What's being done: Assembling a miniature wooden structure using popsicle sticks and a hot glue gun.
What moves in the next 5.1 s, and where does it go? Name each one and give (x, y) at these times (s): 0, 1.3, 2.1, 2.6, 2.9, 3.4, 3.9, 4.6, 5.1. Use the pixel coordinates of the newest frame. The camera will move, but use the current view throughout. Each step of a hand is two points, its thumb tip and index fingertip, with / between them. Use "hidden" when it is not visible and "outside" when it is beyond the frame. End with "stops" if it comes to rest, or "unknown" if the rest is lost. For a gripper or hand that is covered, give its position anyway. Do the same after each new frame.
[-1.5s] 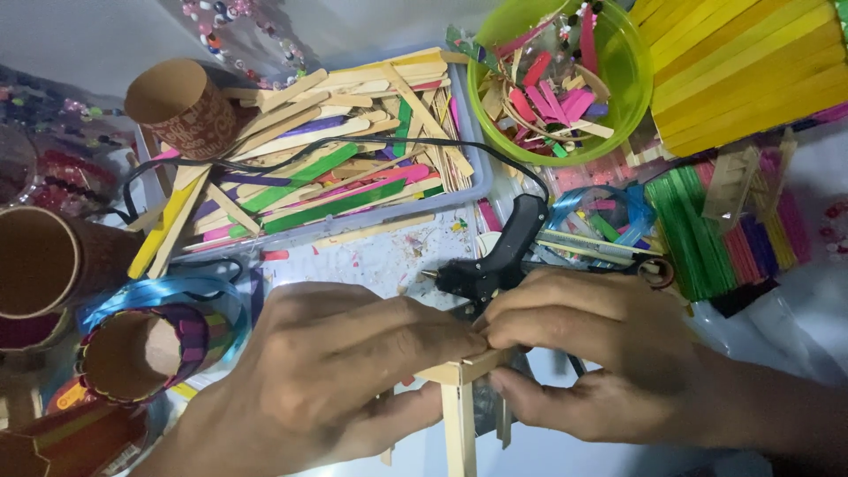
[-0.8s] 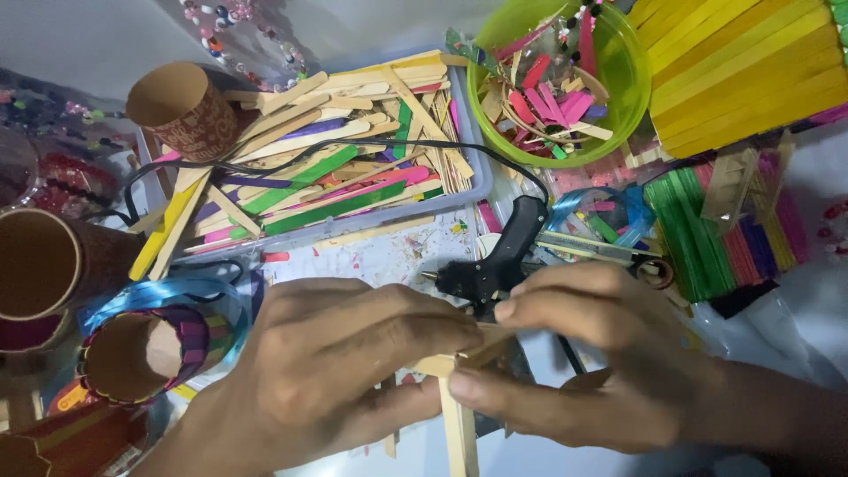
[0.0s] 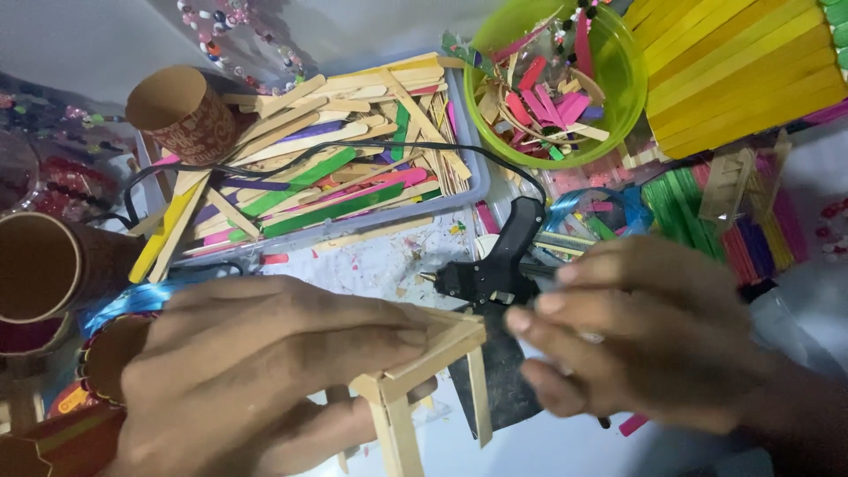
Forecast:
miniature popsicle-stick table: (408, 371) (472, 362) (464, 371) (465, 353) (464, 364) (449, 351) (393, 339) (360, 337) (366, 352)
black hot glue gun: (496, 266) (496, 266) (496, 266) (496, 266) (496, 266) (496, 266) (496, 266) (473, 277) (471, 256)
left hand: (405, 382)/(424, 340) (446, 368)/(461, 314) (473, 373)/(465, 324) (443, 344)/(432, 300) (456, 357)/(439, 316) (453, 340)/(458, 298) (385, 313)/(418, 286) (356, 307)/(373, 316) (354, 325)/(347, 335)
right hand: (524, 358)/(518, 319) (504, 364)/(508, 310) (509, 353)/(496, 317) (493, 352)/(515, 299) (495, 360)/(507, 314) (485, 364)/(497, 295) (484, 339)/(481, 303) (490, 311)/(474, 255) (529, 257)/(521, 211)

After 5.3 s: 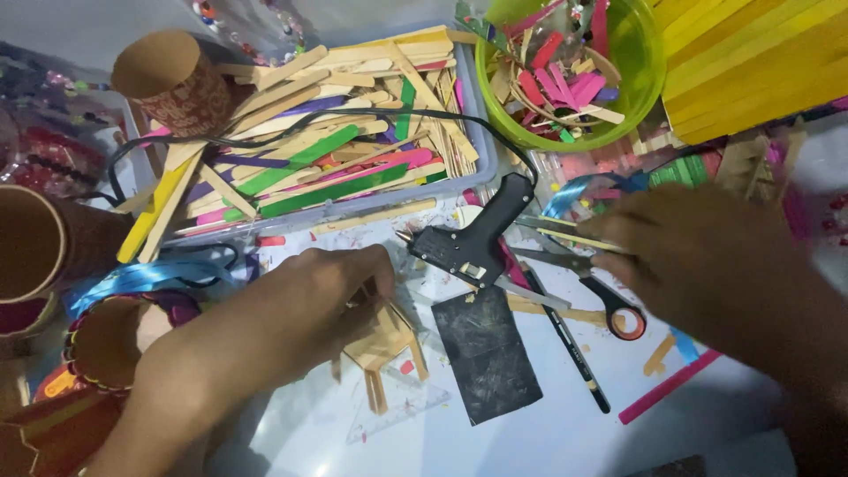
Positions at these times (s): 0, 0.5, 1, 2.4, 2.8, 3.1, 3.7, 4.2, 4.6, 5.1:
miniature popsicle-stick table: (379, 338) (380, 323) (377, 328) (380, 328) (371, 325) (361, 335) (383, 327) (394, 328) stops
pale yellow craft knife: (580, 236) (580, 236) (580, 236) (586, 244) (520, 297) (452, 287) (463, 279) (443, 294) (431, 290) (438, 273)
left hand: (372, 308)/(373, 318) (392, 362)/(377, 316) (362, 361)/(392, 350) (395, 353)/(393, 341) (379, 341)/(383, 324) (385, 361)/(381, 326) (393, 349)/(401, 323) (401, 366)/(410, 332) (396, 356)/(409, 327) (393, 363)/(413, 335)
right hand: (605, 261)/(582, 226) (602, 283)/(585, 256) (590, 319)/(538, 291) (601, 265)/(589, 235) (547, 340)/(504, 279) (488, 338)/(495, 315) (491, 332)/(470, 281) (479, 351)/(467, 313) (468, 355)/(449, 310) (470, 392)/(447, 307)

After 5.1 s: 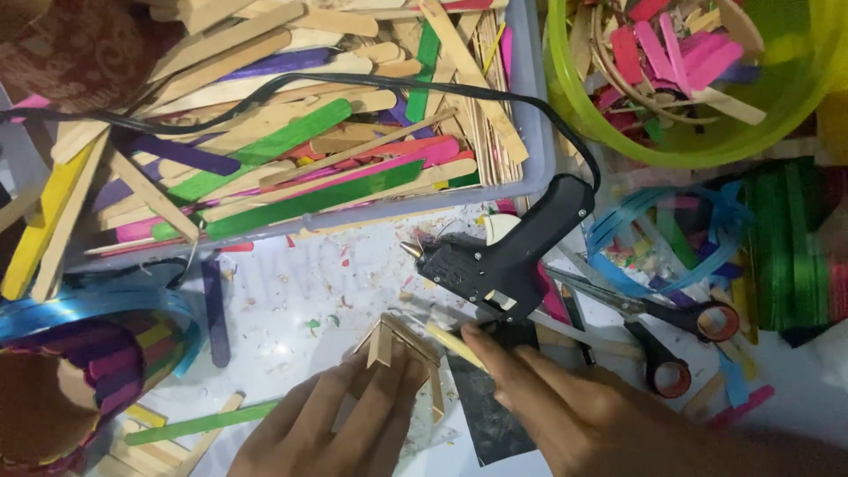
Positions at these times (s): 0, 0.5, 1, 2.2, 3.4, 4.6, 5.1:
pale yellow craft knife: (465, 351) (459, 363) (453, 365) (476, 389) (451, 364) (466, 383) (481, 399)
right hand: (486, 455)/(462, 339) outside/(458, 345) outside/(455, 356) outside/(483, 378) outside/(454, 342) (504, 465)/(472, 373) outside/(494, 380)

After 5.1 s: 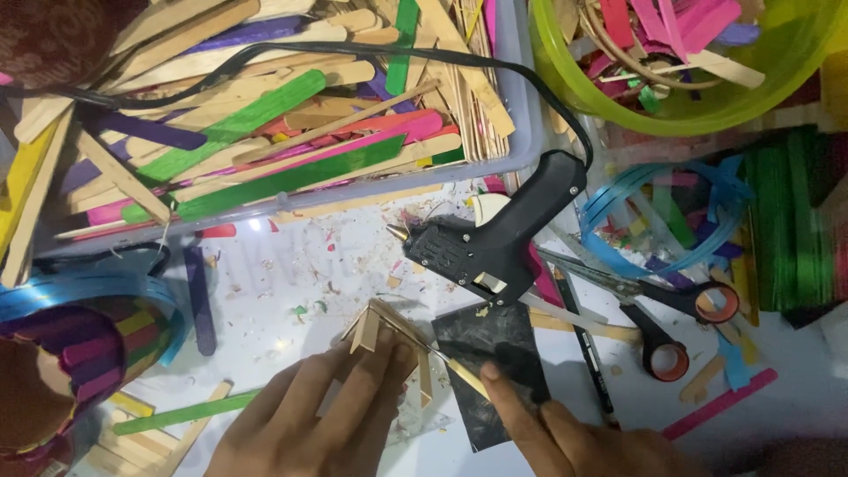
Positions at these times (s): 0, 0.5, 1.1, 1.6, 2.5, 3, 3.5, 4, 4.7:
miniature popsicle-stick table: (384, 346) (386, 346) (453, 424) (455, 461) outside outside (441, 454) (435, 457) (443, 437)
pale yellow craft knife: (474, 384) (512, 391) (665, 222) stops
left hand: (380, 374)/(406, 348) (381, 377)/(403, 346) (419, 463)/(442, 433) outside outside outside/(464, 464) outside/(434, 429) outside/(428, 435) outside/(404, 460)
right hand: (481, 474)/(487, 365) (517, 416)/(514, 314) outside/(518, 338) outside/(494, 438) (512, 456)/(487, 423) (520, 438)/(500, 422) (506, 449)/(485, 402) (503, 440)/(483, 434) (627, 424)/(562, 372)

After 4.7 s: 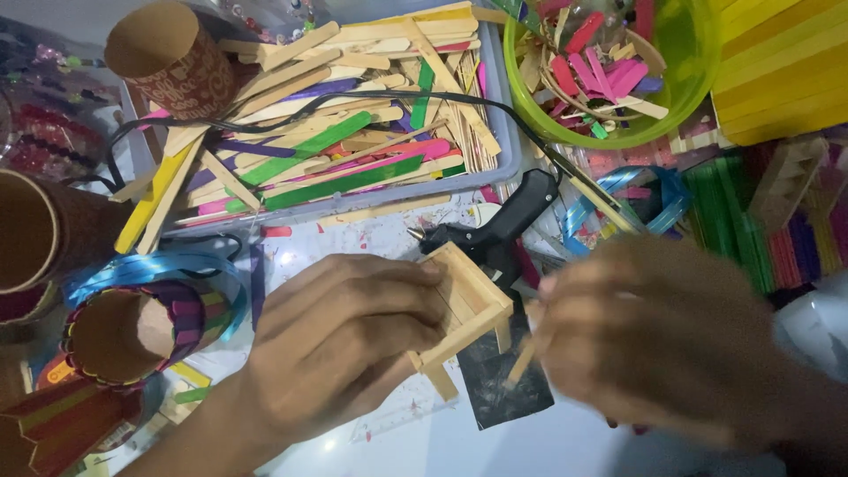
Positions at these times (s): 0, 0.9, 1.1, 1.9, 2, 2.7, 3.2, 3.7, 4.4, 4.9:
miniature popsicle-stick table: (454, 311) (456, 307) (451, 306) (469, 330) (466, 334) (473, 335) (451, 312) (447, 311) (467, 327) (447, 331)
left hand: (422, 356)/(430, 337) (451, 379)/(443, 337) (463, 379)/(445, 343) (463, 385)/(414, 338) (461, 377)/(447, 329) (458, 376)/(466, 371) (453, 356)/(443, 336) (461, 351)/(434, 310) (445, 341)/(464, 315) (433, 342)/(435, 307)
right hand: (587, 344)/(542, 317) (504, 361)/(500, 346) (497, 370)/(492, 346) (484, 393)/(506, 270) (481, 399)/(498, 270) (564, 252)/(558, 253) (549, 271)/(549, 266) (472, 432)/(455, 425) (486, 325)/(479, 301) (483, 365)/(480, 352)

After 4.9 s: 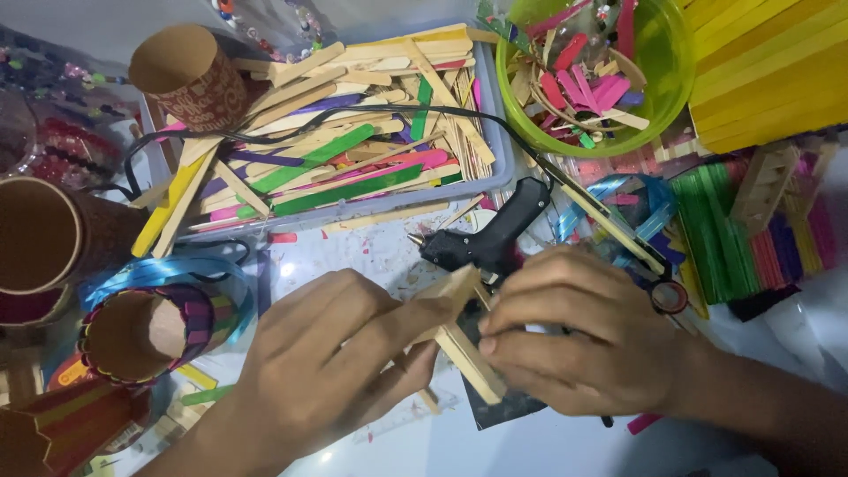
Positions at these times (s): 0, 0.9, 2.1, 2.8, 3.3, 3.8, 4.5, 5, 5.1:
miniature popsicle-stick table: (448, 325) (457, 321) (452, 321) (449, 316) (457, 302) (434, 280) (403, 339) (342, 347) (343, 358)
black hot glue gun: (486, 242) (486, 242) (486, 242) (486, 242) (486, 242) (486, 242) (480, 257) (507, 266) (504, 274)
left hand: (434, 335)/(436, 301) (466, 358)/(434, 328) (469, 382)/(446, 372) (472, 391)/(462, 370) (467, 388)/(457, 366) (426, 375)/(444, 354) (408, 419)/(403, 395) (333, 398)/(320, 358) (331, 391)/(336, 344)
right hand: (481, 359)/(479, 345) (495, 387)/(497, 335) (494, 369)/(491, 359) (494, 388)/(488, 368) (512, 405)/(517, 370) (648, 285)/(633, 276) (474, 298)/(464, 230) (496, 291)/(494, 246) (498, 262)/(483, 241)

